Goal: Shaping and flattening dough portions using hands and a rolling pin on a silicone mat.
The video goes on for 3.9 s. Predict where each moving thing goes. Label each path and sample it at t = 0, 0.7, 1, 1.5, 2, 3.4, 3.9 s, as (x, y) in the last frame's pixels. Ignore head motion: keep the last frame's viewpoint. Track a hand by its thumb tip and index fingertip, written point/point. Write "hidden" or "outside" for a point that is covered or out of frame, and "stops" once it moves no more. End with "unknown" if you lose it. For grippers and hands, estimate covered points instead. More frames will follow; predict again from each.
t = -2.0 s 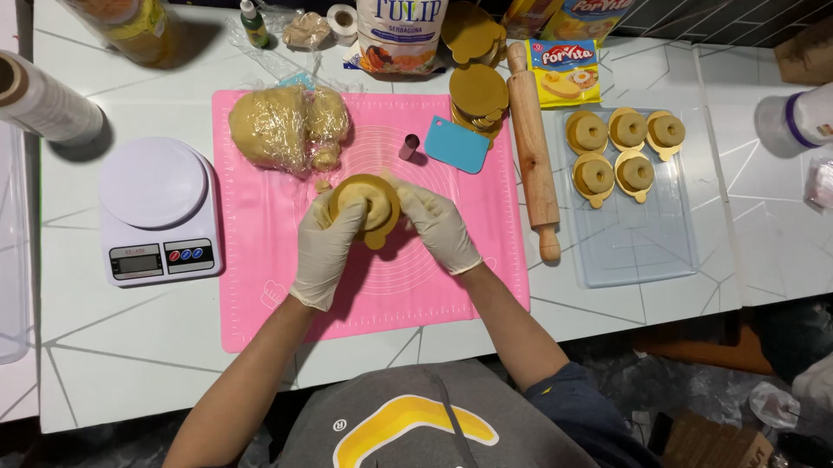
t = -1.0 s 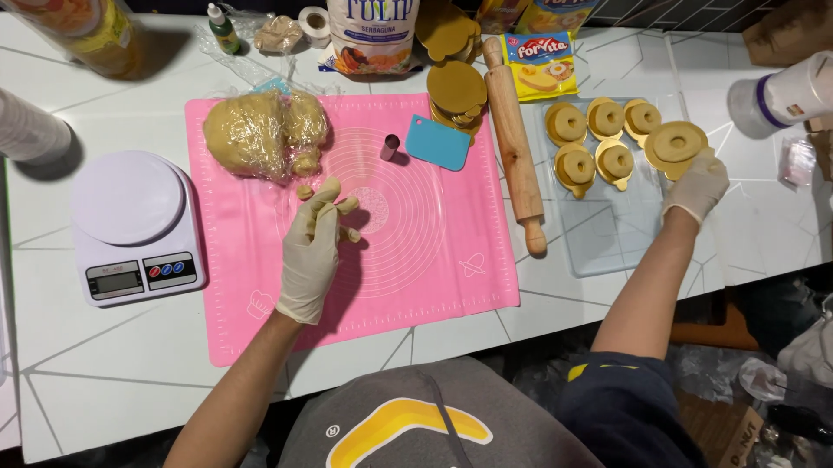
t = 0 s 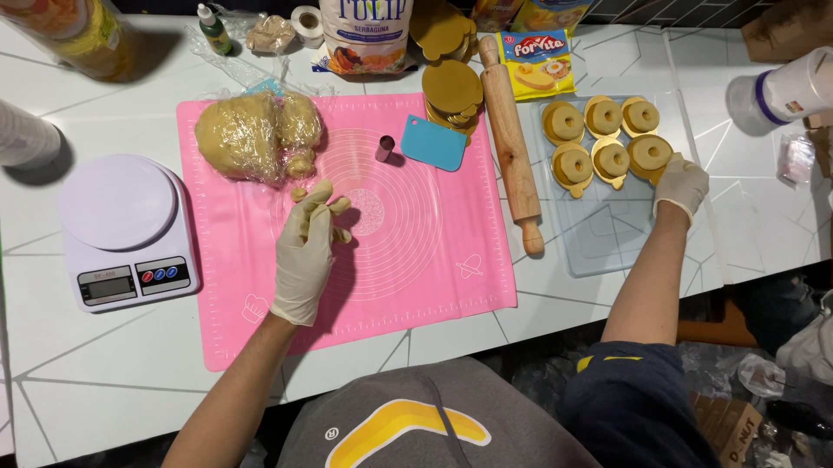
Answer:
small lump of dough: (299, 165) (299, 165) (299, 165) (299, 165) (299, 165) (306, 164) (350, 211)
tiny round dough scrap: (298, 194) (298, 194) (296, 193) (348, 217) hidden hidden hidden
left hand: (323, 208)/(326, 187) (281, 194)/(276, 183) (323, 199)/(295, 180) (366, 225)/(347, 203) (293, 187)/(266, 163) (285, 164)/(287, 136) (285, 175)/(294, 164)
right hand: (680, 154)/(673, 177) (507, 157)/(499, 169) (354, 224)/(363, 243) (371, 190)/(361, 188) (296, 210)/(317, 174) (292, 180)/(311, 173) (342, 234)/(346, 206)

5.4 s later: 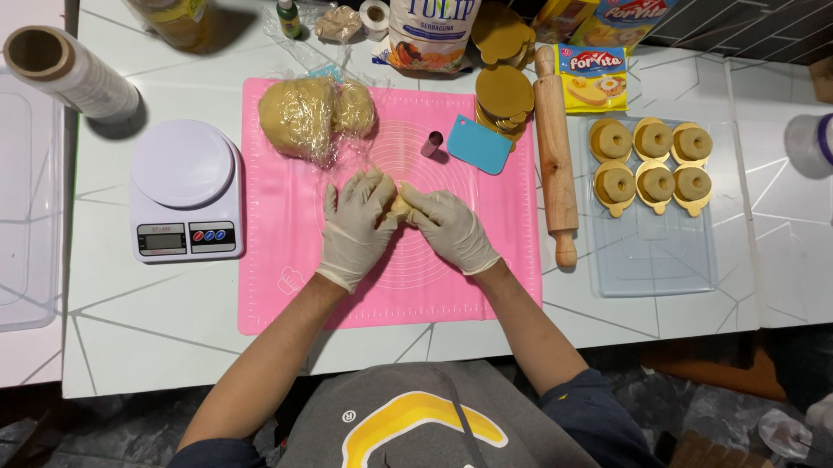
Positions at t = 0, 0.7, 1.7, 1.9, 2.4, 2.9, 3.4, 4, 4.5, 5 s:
blue plastic dough scraper: (479, 144) (479, 144) (479, 148) (473, 145) (479, 135) (360, 99) (341, 112) (343, 106) (347, 110) (380, 134)
clear plastic wrap sheet: (325, 125) (325, 125) (325, 125) (330, 111) (327, 96) (321, 87) (319, 85) (305, 88) (322, 110) (322, 110)
strip of dough: hidden hidden hidden hidden hidden hidden hidden (351, 134) (350, 139) (368, 150)
left hand: (400, 212)/(394, 177) (356, 149)/(324, 112) (358, 142)/(358, 97) (344, 126)/(360, 104) (321, 99)/(321, 85) (312, 85)/(310, 82) (309, 83)/(310, 73) (271, 98)/(243, 17) (365, 175)/(344, 134) (377, 155)/(344, 139)
right hand: (403, 212)/(400, 194) (472, 159)/(523, 151) (469, 158)/(495, 129) (454, 170)/(476, 120) (491, 141)/(494, 136) (385, 109)/(366, 98) (333, 134)/(367, 121) (361, 113)/(334, 74) (371, 128)/(376, 131) (390, 154)/(394, 141)

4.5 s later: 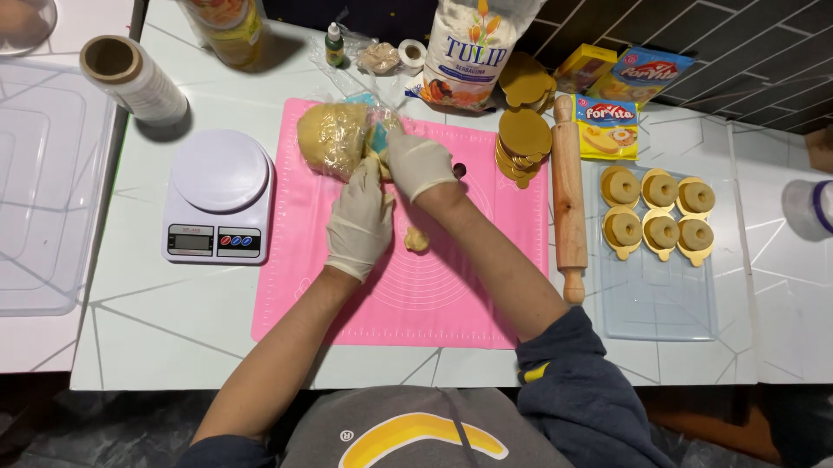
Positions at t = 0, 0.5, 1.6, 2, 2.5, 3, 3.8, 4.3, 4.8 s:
blue plastic dough scraper: (379, 137) (410, 162) (390, 164) (389, 161) (377, 156) (367, 157) (500, 215) (493, 219) (490, 219)
small lump of dough: (416, 239) (416, 239) (416, 239) (416, 239) (416, 239) (416, 239) (419, 234) (432, 226) (428, 232)
strip of dough: (377, 164) (392, 175) (383, 172) (373, 179) (365, 177) (371, 185) hidden hidden hidden
left hand: (388, 198)/(374, 159) (401, 181)/(372, 163) (391, 181)/(367, 157) (376, 196)/(365, 187) (373, 205)/(363, 199) (382, 210)/(379, 206) (426, 247)/(426, 216) (441, 236)/(434, 203) (457, 270)/(439, 219)
right hand: (399, 155)/(403, 158) (418, 181)/(421, 169) (403, 176)/(403, 170) (395, 174)/(401, 169) (396, 175)/(385, 160) (390, 158)/(374, 157) (492, 214)/(502, 200) (487, 217)/(512, 192) (482, 216)/(506, 191)

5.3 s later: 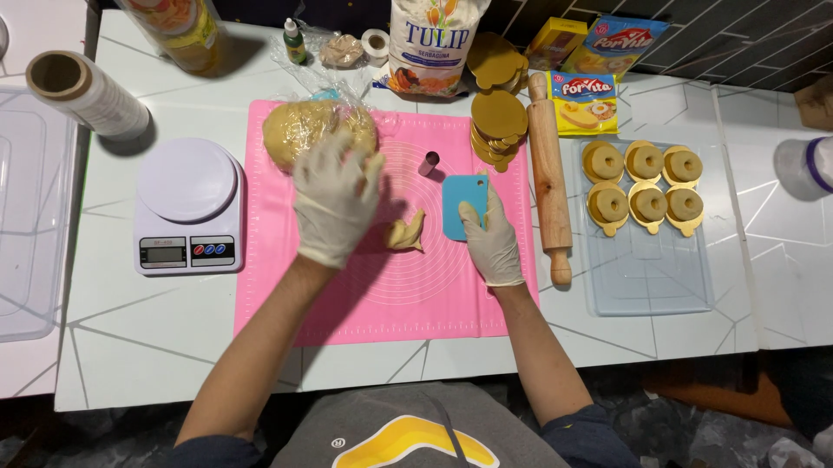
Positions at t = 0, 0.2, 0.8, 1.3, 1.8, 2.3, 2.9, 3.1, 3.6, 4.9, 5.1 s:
blue plastic dough scraper: (465, 207) (464, 207) (463, 208) (469, 210) (435, 210) (426, 226) (421, 235) (470, 206) stops
clear plastic wrap sheet: (325, 126) (336, 114) (339, 148) (338, 154) (331, 158) stops
left hand: (383, 157)/(369, 151) (367, 88)/(308, 85) (340, 207)/(358, 181) (352, 185)/(365, 176) (411, 252)/(412, 217) (411, 240)/(405, 229) (410, 241)/(401, 227) (409, 259)/(395, 233) (232, 266)/(190, 239) (411, 250)/(390, 239) (408, 251)/(391, 237)
right hand: (459, 207)/(481, 178) (466, 205)/(485, 179) (463, 208)/(483, 181) (463, 208)/(482, 184) (438, 216)/(445, 190) (430, 228)/(434, 210) (422, 240)/(433, 231) (465, 204)/(470, 188) (481, 200)/(483, 214) (477, 207)/(483, 194) (476, 209)/(484, 194)

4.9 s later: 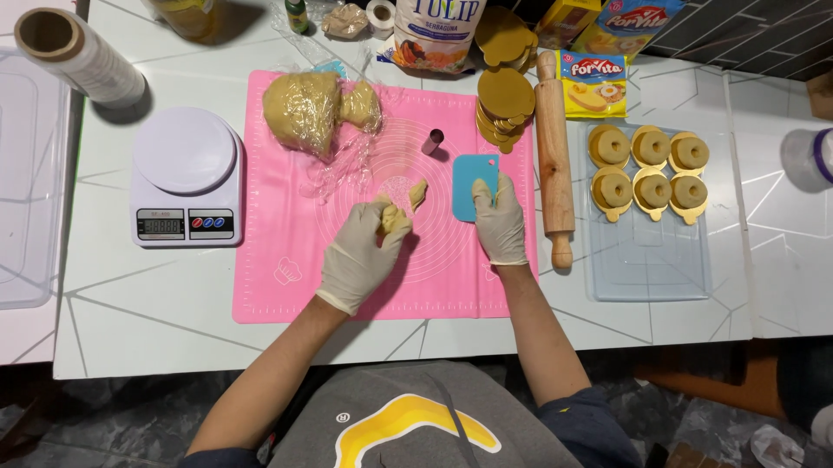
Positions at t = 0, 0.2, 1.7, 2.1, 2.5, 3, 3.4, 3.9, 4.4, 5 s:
blue plastic dough scraper: (475, 187) (475, 187) (472, 189) (472, 189) (470, 190) (414, 209) (404, 211) (388, 184) (456, 180) (455, 185)
small lump of dough: (392, 218) (392, 221) (179, 145) (179, 145) (197, 136) (383, 219) (383, 219) (379, 217) (319, 181) (184, 150)
left hand: (412, 228)/(391, 217) (410, 228)/(393, 213) (422, 221)/(412, 181) (385, 179)/(369, 165) (208, 156)/(188, 131) (405, 229)/(397, 208) (402, 229)/(397, 217) (397, 225)/(390, 215) (331, 182)/(309, 174) (275, 138)/(276, 158)
right hand: (479, 187)/(486, 173) (478, 188)/(487, 174) (474, 187)/(485, 169) (474, 188)/(484, 171) (476, 184)/(476, 180) (419, 212)/(423, 190) (409, 220)/(411, 196) (394, 192)/(404, 183) (463, 179)/(463, 173) (459, 186)/(466, 179)

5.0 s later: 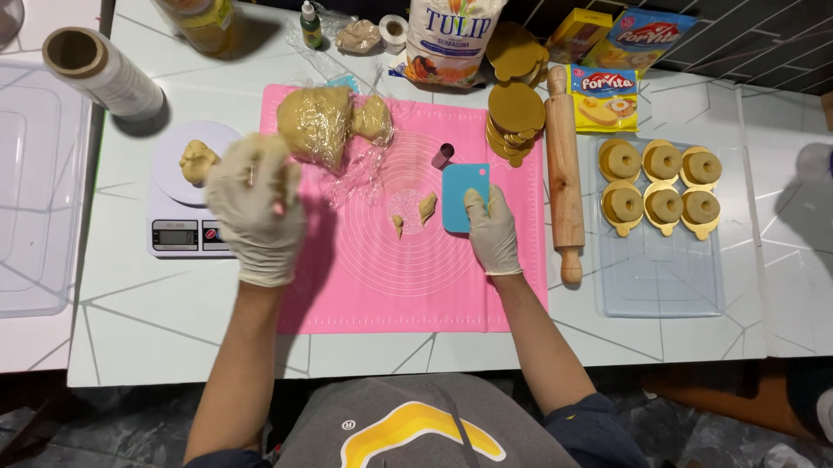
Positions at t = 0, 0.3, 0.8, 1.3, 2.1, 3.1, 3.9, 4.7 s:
blue plastic dough scraper: (465, 198) (466, 198) (465, 198) (472, 194) (484, 191) stops
clear plastic wrap sheet: (345, 142) (345, 142) (345, 142) (345, 142) (339, 136) (338, 121) (339, 133) (339, 125)
tapered dough offcut: (427, 207) (427, 207) (427, 207) (436, 193) (418, 205) (397, 180) hidden hidden
left hand: (290, 153)/(290, 173) (408, 209)/(415, 194) (426, 237)/(420, 198) (441, 218)/(434, 198) (364, 181)/(349, 188) (354, 148)/(345, 151) (382, 190)/(354, 158) (353, 152)/(340, 145)
right hand: (469, 200)/(475, 191) (472, 199)/(476, 192) (471, 199)/(476, 193) (478, 197)/(486, 184) (405, 217)/(418, 184) (381, 195)/(392, 163) (397, 164)/(392, 133) (353, 192)/(353, 170)

